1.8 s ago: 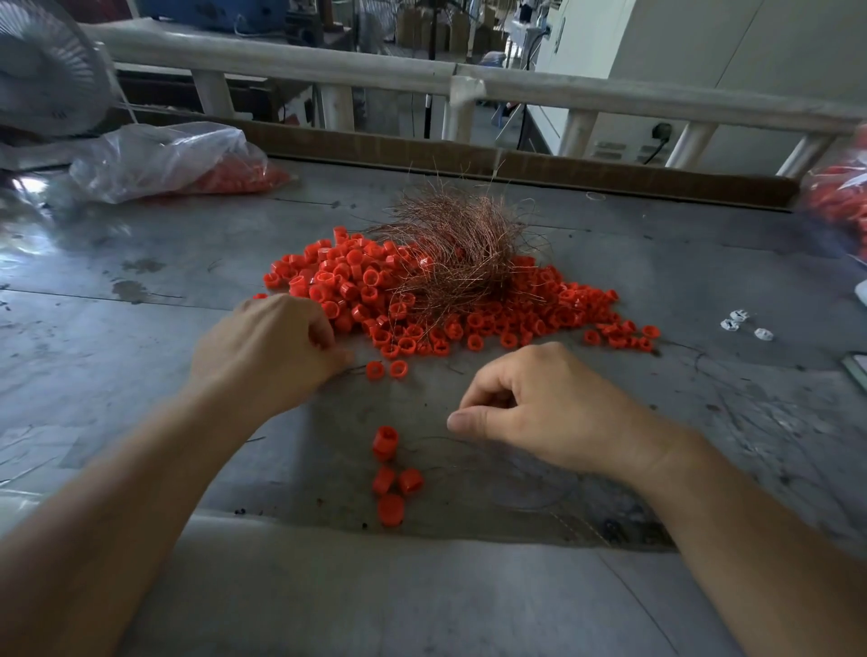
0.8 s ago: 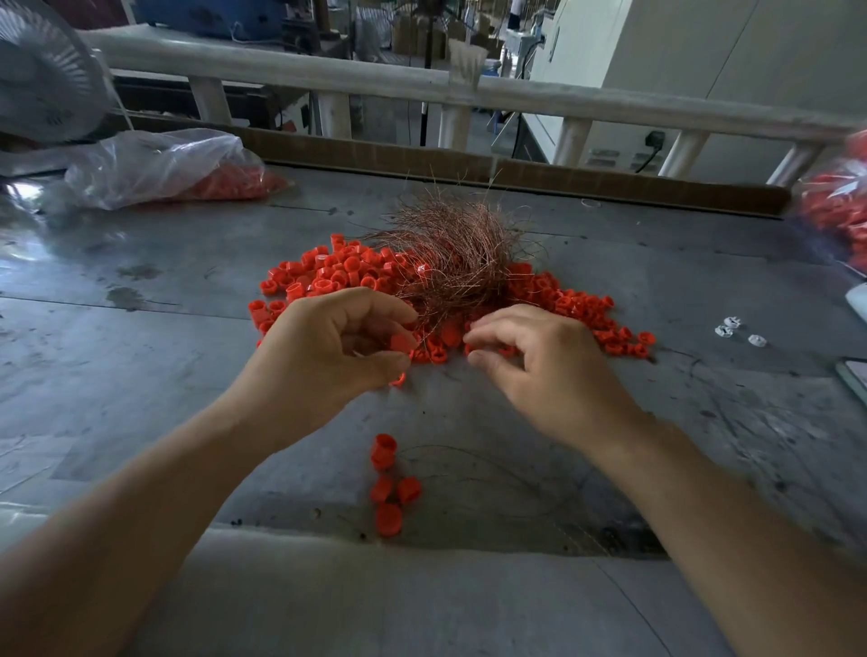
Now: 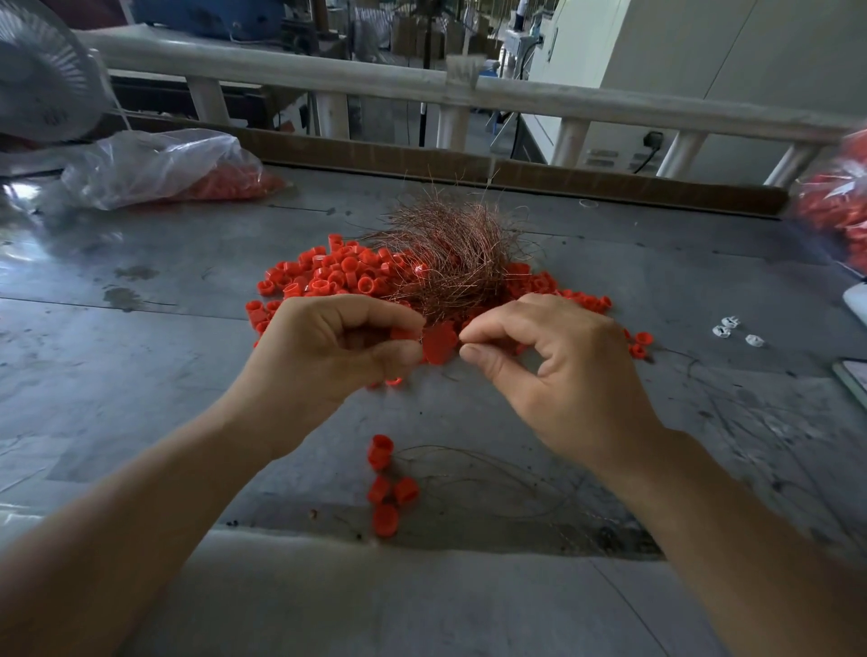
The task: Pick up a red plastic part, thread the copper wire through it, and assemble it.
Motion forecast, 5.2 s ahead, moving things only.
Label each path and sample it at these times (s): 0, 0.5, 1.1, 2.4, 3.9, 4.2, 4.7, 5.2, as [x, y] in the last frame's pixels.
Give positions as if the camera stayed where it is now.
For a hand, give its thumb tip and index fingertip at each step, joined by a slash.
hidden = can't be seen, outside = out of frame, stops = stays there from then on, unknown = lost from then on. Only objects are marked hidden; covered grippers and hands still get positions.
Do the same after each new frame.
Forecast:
red plastic cap: [404, 336] [425, 339] [432, 338] [445, 329] [444, 345] [454, 369] [461, 381] [461, 380]
thin copper wire: [447, 341] [460, 317] [462, 323] [464, 335] [471, 355] [511, 373] [511, 388] [511, 402]
left hand: [417, 361]/[429, 329] [421, 364]/[433, 332] [434, 371]/[454, 335] [429, 354]/[457, 312] [432, 371]/[462, 342] [447, 390]/[473, 362] [457, 398]/[478, 378] [454, 398]/[480, 376]
right hand: [463, 340]/[460, 338] [485, 317]/[477, 313] [476, 322]/[475, 324] [466, 337]/[462, 341] [464, 364]/[496, 349] [534, 318]/[553, 335] [466, 353]/[451, 327] [473, 364]/[469, 356]

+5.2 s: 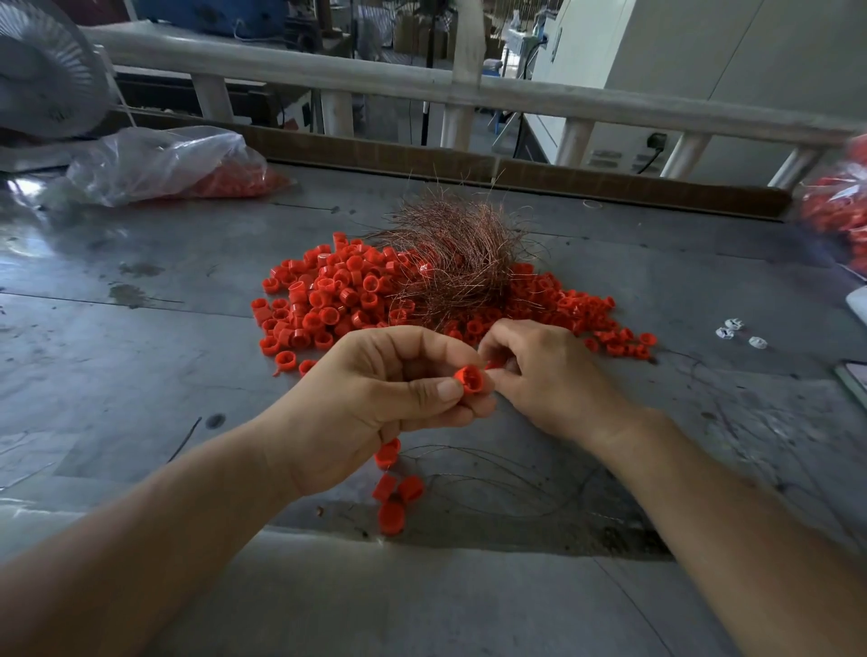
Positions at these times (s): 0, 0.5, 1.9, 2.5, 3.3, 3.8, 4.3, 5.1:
red plastic cap: [469, 379] [457, 363] [448, 362] [453, 366] [468, 377] [447, 361] [427, 344] [405, 437]
small red plastic insert: [493, 364] [491, 323] [458, 359] [460, 364] hidden hidden hidden hidden
thin copper wire: [519, 402] [519, 415] [504, 423] [508, 427] hidden hidden [469, 360] [443, 447]
left hand: [462, 397]/[488, 376] [449, 384]/[478, 358] [446, 381]/[458, 356] [449, 383]/[470, 370] [494, 411]/[480, 312] [479, 397]/[485, 328] [433, 341]/[452, 309] [366, 342]/[371, 322]
right hand: [477, 364]/[473, 356] [500, 338]/[475, 307] [447, 371]/[437, 340] [443, 379]/[444, 339] [447, 387]/[444, 382] [432, 394]/[443, 378] [468, 361]/[467, 366] [438, 441]/[445, 435]

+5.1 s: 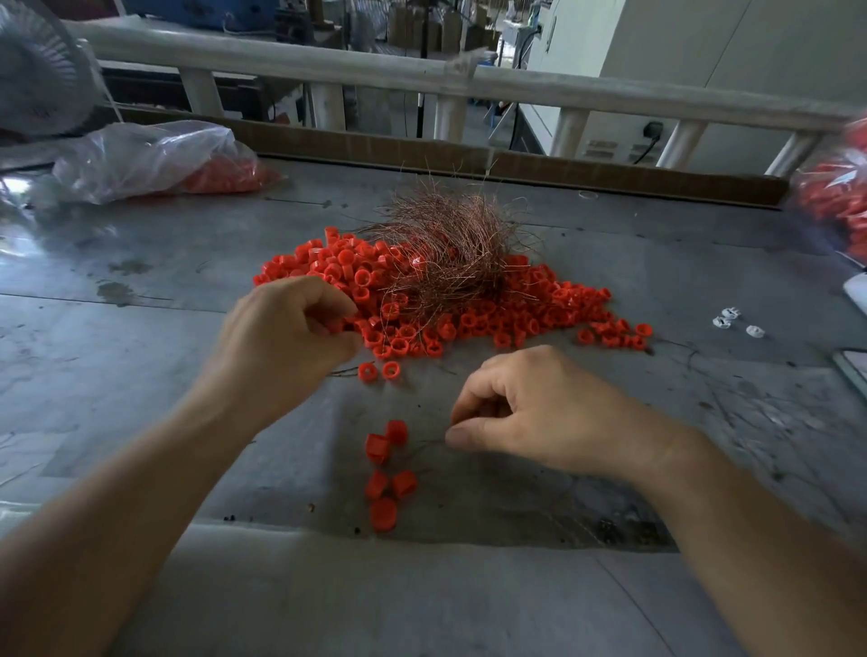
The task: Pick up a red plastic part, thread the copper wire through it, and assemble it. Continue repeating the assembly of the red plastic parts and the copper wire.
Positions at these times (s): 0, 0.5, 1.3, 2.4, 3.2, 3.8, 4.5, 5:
red plastic cap: hidden hidden hidden hidden [471, 397] [445, 345] [424, 333] [431, 343]
thin copper wire: [436, 442] [493, 433] stops
thin copper wire: hidden hidden [480, 309] [516, 284] [444, 334] [462, 324] [474, 300] [459, 329]
left hand: [358, 336]/[362, 316] [354, 332]/[364, 303] [396, 340]/[414, 323] [405, 359]/[426, 336] [467, 418]/[492, 386] [452, 376]/[466, 327] [436, 369]/[448, 320] [447, 379]/[445, 335]
right hand: [431, 435]/[438, 429] [517, 398]/[496, 383] [491, 305]/[492, 300] [530, 284]/[530, 272] [437, 336]/[442, 319] [451, 326]/[445, 310] [492, 297]/[490, 305] [467, 324]/[467, 334]

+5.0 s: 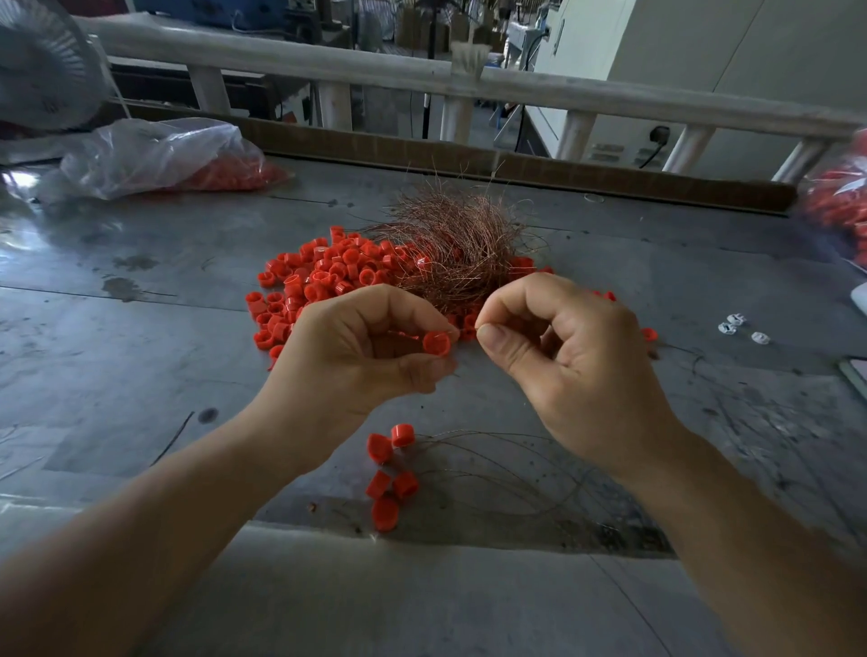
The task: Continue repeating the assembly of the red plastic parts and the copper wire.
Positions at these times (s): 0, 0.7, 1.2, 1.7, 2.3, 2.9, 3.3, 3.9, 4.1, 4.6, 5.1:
red plastic cap: [436, 344] [447, 329] [447, 332] [451, 335] [455, 351] [456, 354] [449, 352] [448, 350] [447, 351] [442, 354] [445, 360]
small red plastic insert: hidden hidden hidden hidden hidden [589, 339] [514, 324] [481, 335] [475, 340] [456, 353] [455, 360]
thin copper wire: [465, 331] [469, 329] [467, 332] [476, 344] [552, 389] [521, 405] [520, 409] [518, 408] [516, 409] [505, 413] [499, 419]
left hand: [452, 380]/[450, 336] [444, 361]/[462, 305] [431, 356]/[462, 307] [435, 365]/[466, 322] [444, 373]/[475, 341] [448, 377]/[476, 344] [437, 379]/[469, 344] [435, 376]/[471, 341] [435, 371]/[472, 333] [438, 376]/[463, 347] [444, 381]/[468, 348]
right hand: [472, 326]/[472, 335] [473, 328]/[471, 338] [470, 335]/[462, 342] [474, 351]/[494, 332] [484, 329]/[502, 332] [582, 339]/[585, 339] [499, 337]/[500, 319] [473, 357]/[461, 330] [466, 359]/[461, 318] [439, 372]/[437, 337] [441, 376]/[432, 338]

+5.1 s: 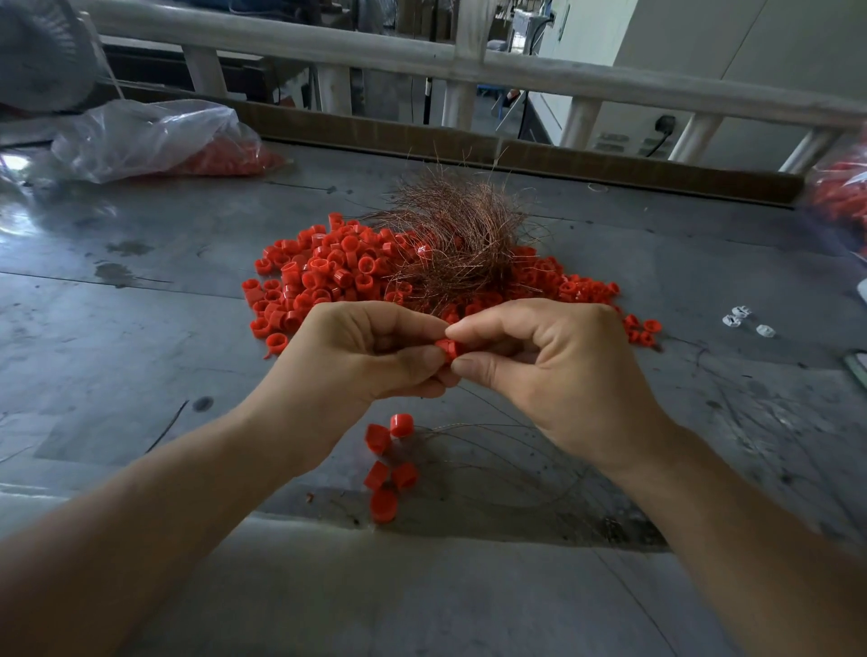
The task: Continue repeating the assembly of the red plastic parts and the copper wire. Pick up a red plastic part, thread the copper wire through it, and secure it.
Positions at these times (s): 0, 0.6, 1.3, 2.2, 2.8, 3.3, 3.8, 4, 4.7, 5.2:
red plastic cap: [446, 350] [450, 355] [454, 351] [466, 365] [441, 317] [418, 401] stops
red plastic cap: hidden hidden hidden hidden hidden hidden hidden [355, 314] [411, 330] [415, 321]
thin copper wire: [501, 410] hidden hidden hidden [467, 345] [510, 402] [560, 466] stops
thin copper wire: hidden hidden hidden hidden hidden hidden hidden hidden [505, 286] [468, 316]
left hand: [445, 371]/[470, 337] [446, 374]/[479, 343] [447, 374]/[477, 348] [494, 378]/[493, 283] [403, 337]/[423, 279] [359, 324]/[380, 311] [360, 311]/[365, 313] [382, 308]/[394, 283] [413, 343]/[432, 321] [455, 335]/[459, 304]
right hand: [442, 366]/[433, 327] [447, 369]/[441, 334] [445, 365]/[441, 328] [438, 375]/[436, 372] [463, 349]/[469, 359] [431, 407]/[435, 406] [486, 332]/[493, 342] [531, 301]/[543, 281] [519, 288]/[512, 270] [469, 320]/[469, 288]

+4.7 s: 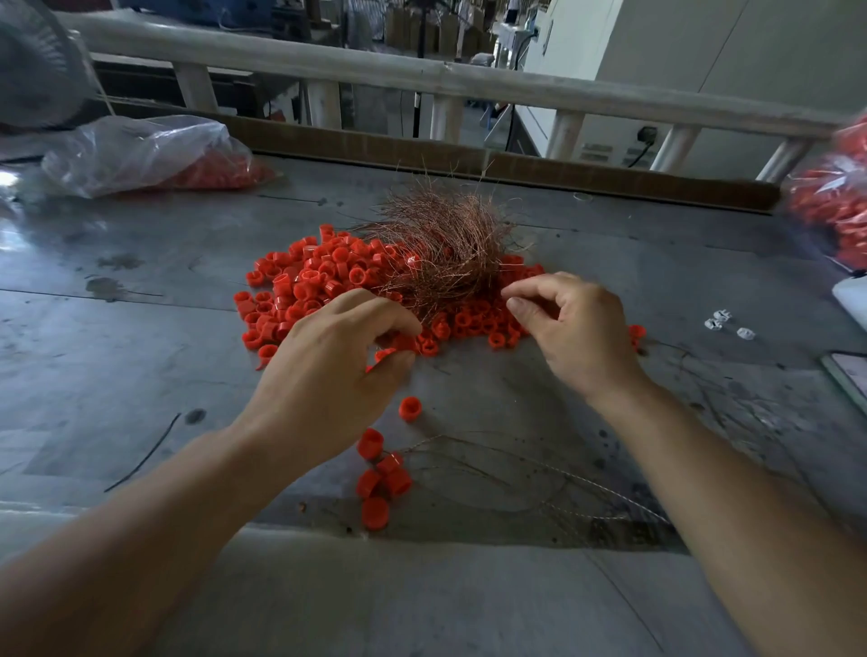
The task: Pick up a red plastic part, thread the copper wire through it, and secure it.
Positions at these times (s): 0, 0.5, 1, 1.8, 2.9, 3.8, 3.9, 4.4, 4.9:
red plastic cap: [401, 339] [404, 330] [412, 328] [425, 325] [434, 330] [438, 328] [437, 330] [444, 338] [451, 356]
thin copper wire: [493, 294] [456, 324] [440, 341] [459, 321] [453, 333] [457, 334] [457, 334] [465, 348] [509, 358]
left hand: [404, 352]/[421, 330] [443, 343]/[447, 313] [425, 333]/[431, 335] [432, 358]/[447, 303] [443, 375]/[454, 306] [422, 353]/[457, 304] [423, 356]/[456, 307] [428, 365]/[463, 322] [439, 378]/[471, 344]
right hand: [507, 296]/[500, 278] [457, 328]/[457, 297] [453, 342]/[447, 333] [473, 315]/[470, 316] [461, 330]/[458, 337] [462, 334]/[459, 335] [463, 334]/[455, 335] [445, 369]/[478, 344] [551, 285]/[569, 300]

